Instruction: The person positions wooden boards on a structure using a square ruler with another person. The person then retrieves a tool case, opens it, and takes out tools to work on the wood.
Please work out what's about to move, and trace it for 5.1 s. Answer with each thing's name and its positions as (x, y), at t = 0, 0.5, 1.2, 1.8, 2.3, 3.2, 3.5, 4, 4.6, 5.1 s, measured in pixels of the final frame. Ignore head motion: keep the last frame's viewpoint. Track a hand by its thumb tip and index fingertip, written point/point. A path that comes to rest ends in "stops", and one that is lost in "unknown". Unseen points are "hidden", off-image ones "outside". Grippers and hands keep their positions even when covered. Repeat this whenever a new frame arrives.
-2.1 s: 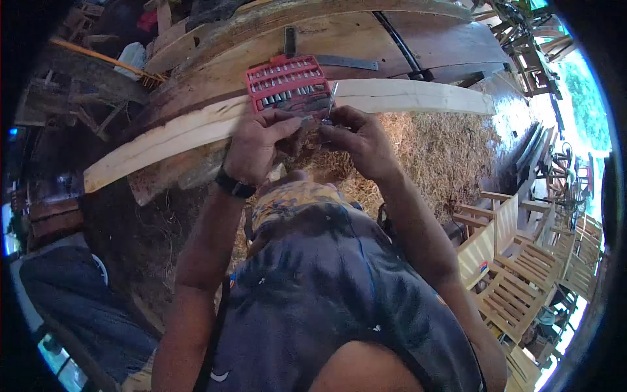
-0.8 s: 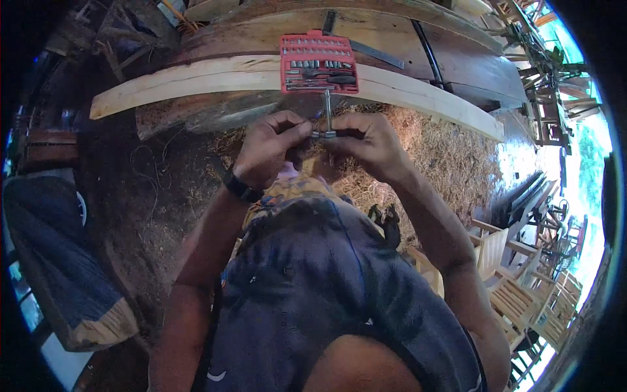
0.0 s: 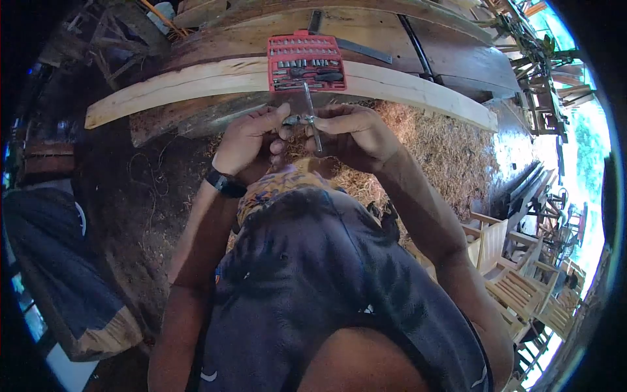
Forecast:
metal T-handle wrench: (311, 117) (328, 120) (329, 109) (331, 104) (320, 99) (212, 19) (202, 20) (203, 23) (208, 30) (210, 30)
small metal socket: (291, 120) (300, 119) (311, 116) (321, 109) hidden hidden hidden hidden hidden hidden
left hand: (283, 106)/(283, 121) (291, 104)/(297, 117) (308, 97)/(309, 114) (315, 95)/(318, 101) (316, 98)/(319, 109) (172, 77)/(167, 77) (169, 71)/(166, 75) stops
right hand: (320, 119)/(304, 117) (335, 122)/(319, 121) (335, 125)/(333, 110) (342, 119)/(340, 106) (333, 119)/(329, 108) (216, 24)/(217, 18) (206, 21)/(208, 18) (207, 24)/(204, 20) (211, 21)/(201, 28) (214, 25)/(207, 27)

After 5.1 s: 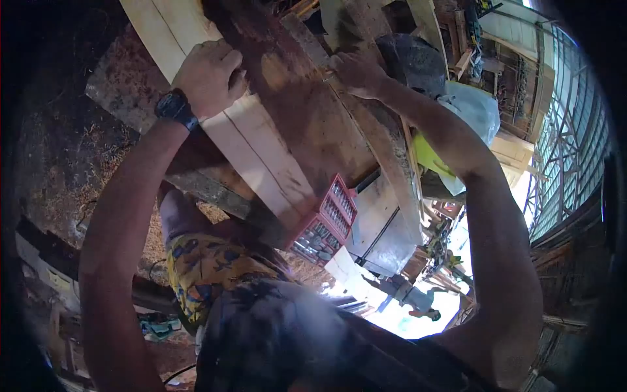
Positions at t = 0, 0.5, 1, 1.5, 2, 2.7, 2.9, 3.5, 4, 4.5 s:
metal T-handle wrench: (329, 73) (328, 78) (328, 81) (329, 78) (349, 51) (322, 127) (307, 114) (351, 60) (339, 63) (330, 66)
left hand: (239, 70)/(232, 61) (241, 68)/(233, 65) (239, 66)/(233, 61) (239, 70)/(234, 64) (246, 78)/(242, 72) (282, 85)/(269, 77) (324, 118)/(318, 132) (343, 65)/(342, 57) (333, 65)/(329, 57) (340, 61)/(329, 64)
right hand: (339, 77)/(335, 66) (332, 76)/(337, 58) (326, 74)/(330, 57) (322, 69)/(323, 59) (331, 60)/(339, 53) (322, 113)/(313, 105) (311, 150)/(311, 125) (368, 203)/(371, 189) (358, 73)/(355, 66) (333, 77)/(335, 63)

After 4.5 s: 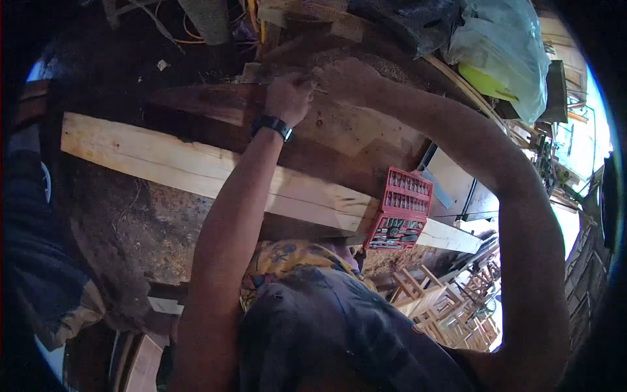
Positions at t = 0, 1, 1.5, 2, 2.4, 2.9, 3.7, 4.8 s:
metal T-handle wrench: (315, 86) hidden hidden hidden (323, 61) (314, 83) (297, 74) (321, 73)
left hand: (317, 80)/(312, 87) (316, 72)/(314, 84) (320, 71)/(313, 83) (328, 74)/(326, 72) (327, 58)/(308, 56) (307, 61)/(304, 69) (318, 67)/(296, 80) (350, 98)/(325, 96)
right hand: (328, 90)/(321, 74) (325, 100)/(329, 79) (315, 96)/(329, 82) (305, 83)/(326, 86) (330, 89)/(340, 79) (336, 86)/(333, 75) (308, 98)/(325, 82) (293, 106)/(312, 105)

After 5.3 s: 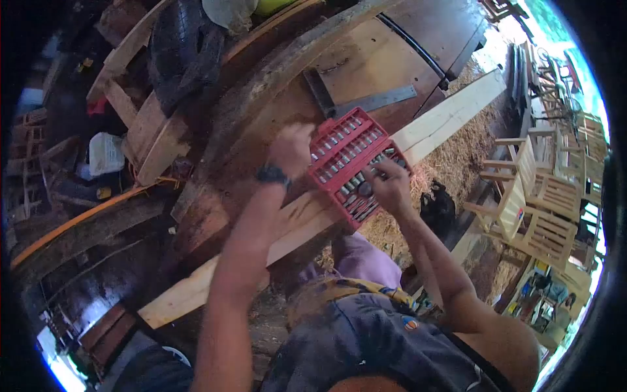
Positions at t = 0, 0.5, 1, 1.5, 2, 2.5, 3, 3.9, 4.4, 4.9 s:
red socket set case: (357, 165) (357, 165) (357, 165) (352, 165) (398, 127) (403, 127) (403, 128) (400, 131) (376, 153) (353, 173)
metal T-handle wrench: (373, 171) (430, 129) (429, 129) (371, 129) (427, 104) (439, 106) (435, 105) (430, 101) (414, 128) (440, 136)
metal try square with black handle: (351, 106) (375, 99) (301, 61) (263, 94) (266, 102) (266, 92) (294, 109) (350, 102) (368, 64) (357, 74)
left hand: (310, 137)/(311, 125) (327, 94)/(331, 91) (307, 114)/(294, 116) (286, 139)/(275, 146) (302, 125)/(293, 132) (302, 113)/(294, 118) (275, 130)/(271, 126) (314, 65)/(312, 62) (323, 38)/(326, 33) (318, 50)/(319, 43)
right hand: (366, 170)/(367, 166) (425, 126)/(425, 125) (427, 123)/(428, 121) (379, 129)/(374, 121) (426, 105)/(419, 86) (432, 102)/(427, 90) (432, 102)/(428, 90) (425, 101)/(423, 91) (412, 128)/(412, 112) (428, 144)/(424, 134)

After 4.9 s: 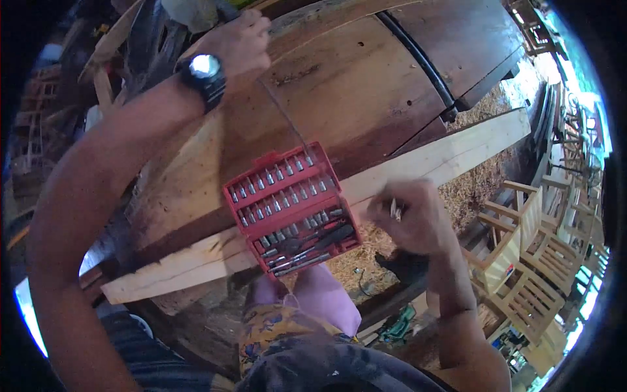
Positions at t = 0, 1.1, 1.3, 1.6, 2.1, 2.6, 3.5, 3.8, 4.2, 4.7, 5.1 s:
metal T-handle wrench: (395, 209) (343, 117) (338, 113) stops
metal try square with black handle: (274, 101) (296, 86) (296, 80) (294, 77) (286, 73) (287, 70) (293, 80) (297, 79) (303, 78) (297, 74) (295, 74)
left hand: (241, 63)/(247, 52) (226, 221)/(224, 230) (227, 222)/(225, 232) (226, 223)/(225, 234) (226, 224)/(224, 235) (227, 221)/(225, 230) (142, 275)/(150, 283) (143, 274)/(148, 280) (133, 271)/(141, 272) (130, 268)/(135, 266) (117, 236)/(104, 240)
right hand: (367, 220)/(372, 198) (334, 119)/(338, 113) (329, 114)/(335, 109) (328, 113)/(333, 111) (323, 115)/(328, 113) (326, 115)/(326, 110) (325, 115)/(327, 110) (327, 119)/(329, 110) (332, 116)/(331, 106) (332, 112)/(332, 108) (329, 110)/(329, 110)

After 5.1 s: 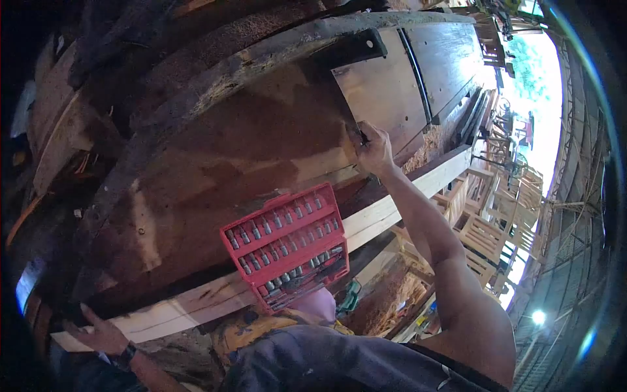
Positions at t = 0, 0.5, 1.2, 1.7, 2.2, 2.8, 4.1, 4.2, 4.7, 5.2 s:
metal T-handle wrench: (362, 138) (358, 130) (359, 127) (371, 124) (364, 141) (350, 171) (217, 204) (213, 203) (240, 222) (200, 215)
metal try square with black handle: (339, 86) (339, 82) (339, 84) (347, 102) stops
thin wooden strip: hidden hidden hidden hidden hidden (289, 171) (200, 221) (197, 220) (215, 250) (178, 267)
left hand: (79, 308)/(63, 318) (232, 106)/(227, 47) (217, 111)/(220, 83) (232, 96)/(224, 89) (241, 241)/(221, 220) (254, 221)/(246, 196) (191, 235)/(186, 230) (191, 234)/(184, 232) (202, 266)/(193, 260) (181, 278)/(181, 264)
right hand: (355, 132)/(355, 131) (352, 126)/(352, 118) (352, 125)/(351, 117) (359, 123)/(364, 114) (340, 189)/(337, 173) (339, 173)/(336, 167) (225, 211)/(235, 191) (223, 210)/(230, 193) (235, 250)/(236, 230) (180, 244)/(182, 233)

